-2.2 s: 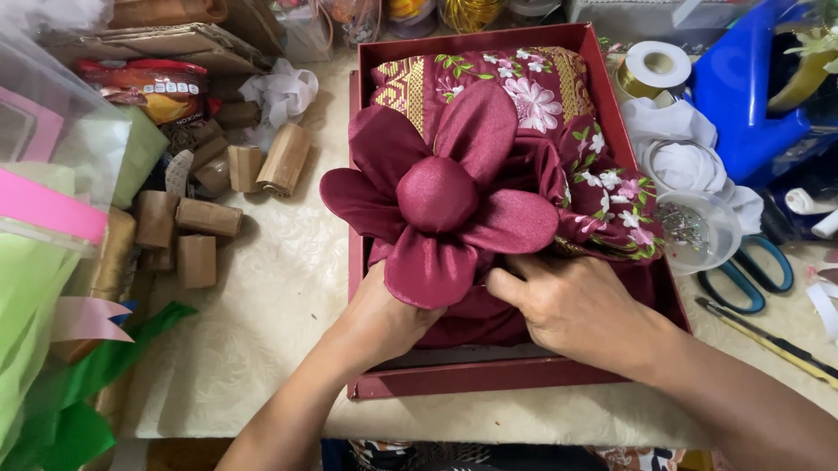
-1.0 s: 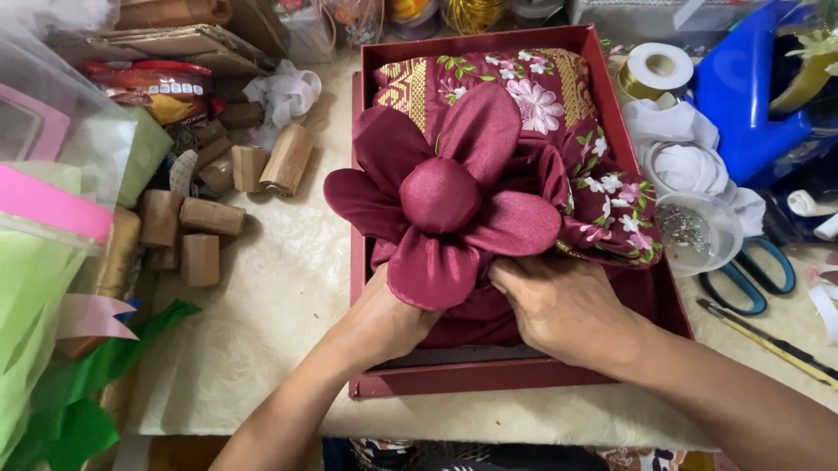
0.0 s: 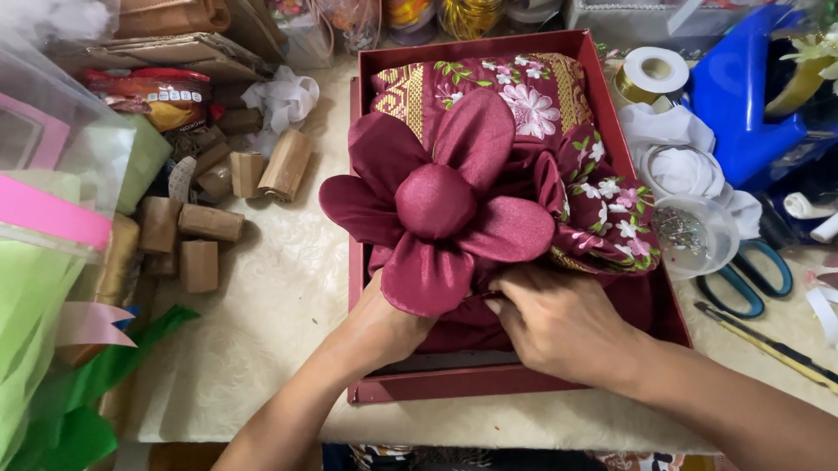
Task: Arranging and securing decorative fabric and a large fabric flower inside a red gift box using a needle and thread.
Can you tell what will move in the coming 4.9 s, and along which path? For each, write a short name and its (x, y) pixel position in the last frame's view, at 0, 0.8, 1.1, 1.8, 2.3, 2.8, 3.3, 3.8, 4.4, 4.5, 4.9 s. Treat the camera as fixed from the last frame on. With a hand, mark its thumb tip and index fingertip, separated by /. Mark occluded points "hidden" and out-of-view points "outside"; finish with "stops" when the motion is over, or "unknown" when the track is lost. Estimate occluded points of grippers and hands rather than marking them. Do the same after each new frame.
left hand: (447, 298)/(448, 288) (457, 309)/(446, 301) (459, 310)/(449, 296) (451, 313)/(469, 295) (462, 312)/(467, 294) (475, 316)/(473, 312) (423, 335)/(379, 302) (409, 328)/(392, 309) (375, 284)/(354, 239) (372, 283)/(355, 244) (366, 284)/(355, 245)
right hand: (500, 303)/(502, 298) (490, 307)/(504, 304) (493, 311)/(507, 308) (492, 308)/(493, 316) (511, 335)/(506, 301) (495, 343)/(487, 298) (548, 345)/(539, 308) (539, 340)/(527, 318) (674, 345)/(702, 314) (674, 337)/(704, 290) (691, 327)/(674, 280)

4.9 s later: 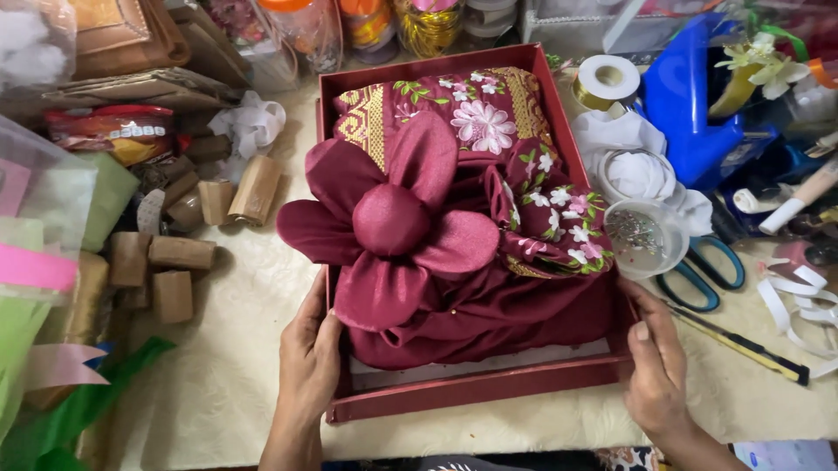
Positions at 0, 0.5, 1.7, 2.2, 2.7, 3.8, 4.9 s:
red gift box: (469, 235) (440, 242) (422, 227) stops
large maroon fabric flower: (389, 220) (361, 232) (349, 221) stops
maroon embroidered fabric bundle: (481, 217) (453, 222) (436, 206) stops
left hand: (338, 305)/(326, 266) (322, 322)/(308, 282) (339, 337)/(320, 315) (343, 330)/(336, 316) (354, 336)/(345, 315) (348, 316)/(337, 297) (344, 314)/(333, 304)
right hand: (643, 327)/(630, 282) (618, 310)/(608, 268) (522, 324)/(506, 296) (399, 347)/(381, 325) (396, 370)/(375, 340) (390, 375)/(370, 323) (388, 375)/(370, 315)

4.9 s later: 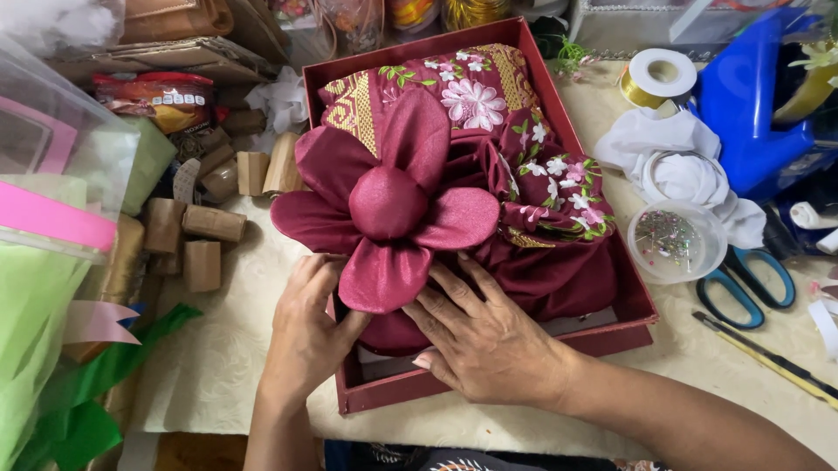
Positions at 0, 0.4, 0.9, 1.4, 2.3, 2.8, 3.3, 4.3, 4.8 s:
left hand: (374, 295)/(364, 284) (378, 297)/(374, 278) (385, 291)/(373, 286) (377, 287)/(371, 274) (376, 294)/(374, 283) (440, 323)/(381, 265) (413, 300)/(394, 285) (413, 298)/(390, 287) (409, 296)/(390, 290)
right hand: (414, 360)/(401, 298) (416, 358)/(403, 299) (545, 351)/(519, 302) (666, 318)/(650, 280) (465, 294)/(476, 295) (469, 288)/(473, 286) (464, 293)/(465, 285) (471, 299)/(475, 298) (457, 300)/(467, 288)

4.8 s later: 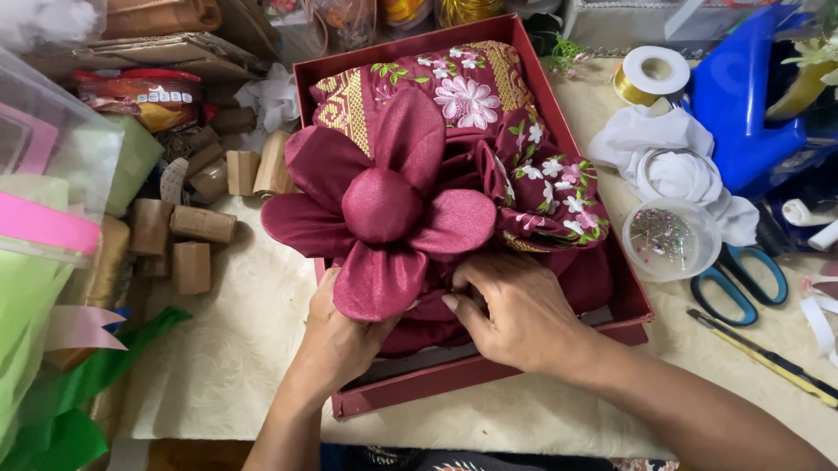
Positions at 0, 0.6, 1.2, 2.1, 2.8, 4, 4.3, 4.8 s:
left hand: (402, 298)/(382, 292) (401, 298)/(379, 291) (397, 298)/(379, 288) (398, 301)/(377, 285) (400, 299)/(380, 290) (413, 309)/(386, 305) stops
right hand: (450, 302)/(461, 290) (459, 297)/(470, 293) (468, 297)/(482, 297) (458, 294)/(469, 293) (457, 289)/(464, 289) (453, 302)/(469, 307) stops

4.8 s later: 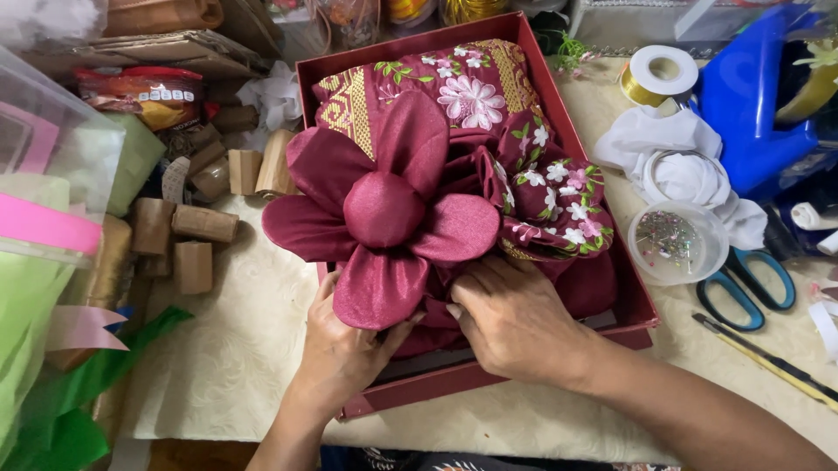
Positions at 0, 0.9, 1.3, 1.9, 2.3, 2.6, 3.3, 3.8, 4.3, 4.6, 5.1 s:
left hand: (419, 310)/(398, 300) (395, 303)/(376, 302) (404, 294)/(369, 318) (412, 298)/(393, 295) (418, 299)/(400, 287) (415, 307)/(386, 297) (398, 295)/(378, 306) (406, 300)/(386, 298) (407, 304)/(390, 299) (409, 303)/(389, 299) (380, 303)/(366, 298)
right hand: (455, 304)/(470, 310) (455, 309)/(470, 311) (458, 316)/(471, 313) (450, 311)/(466, 312) (449, 305)/(465, 310) (455, 303)/(468, 306) (456, 291)/(470, 297) (454, 291)/(466, 300) (470, 303)/(465, 306) (465, 308)/(459, 303) (482, 313)/(477, 296)

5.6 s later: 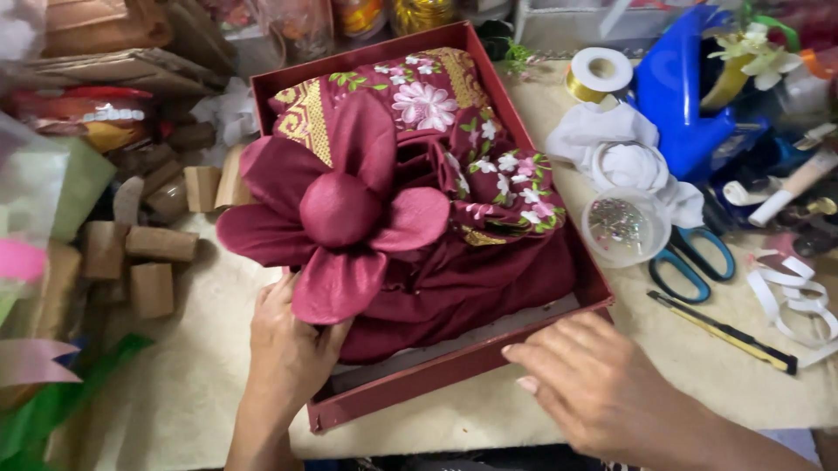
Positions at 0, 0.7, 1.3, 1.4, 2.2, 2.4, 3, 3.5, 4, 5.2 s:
small metal pin: hidden hidden hidden hidden hidden hidden hidden (479, 374) (431, 322) (379, 371)
left hand: (352, 305)/(336, 291) (317, 314)/(310, 301) (258, 297)/(269, 291) (260, 297)/(271, 291) (274, 297)/(285, 292) (275, 297)/(286, 293) (283, 329)/(277, 318) (469, 382)/(469, 368) (303, 336)/(302, 325) (306, 300)/(307, 283)
right hand: (521, 380)/(511, 353) (667, 205)/(644, 191) (650, 227)/(637, 220) (646, 231)/(636, 222) (647, 230)/(640, 233) (659, 225)/(649, 229) (646, 251)/(665, 273) (502, 372)/(516, 381) (458, 325)/(475, 331) (404, 365)/(401, 355)

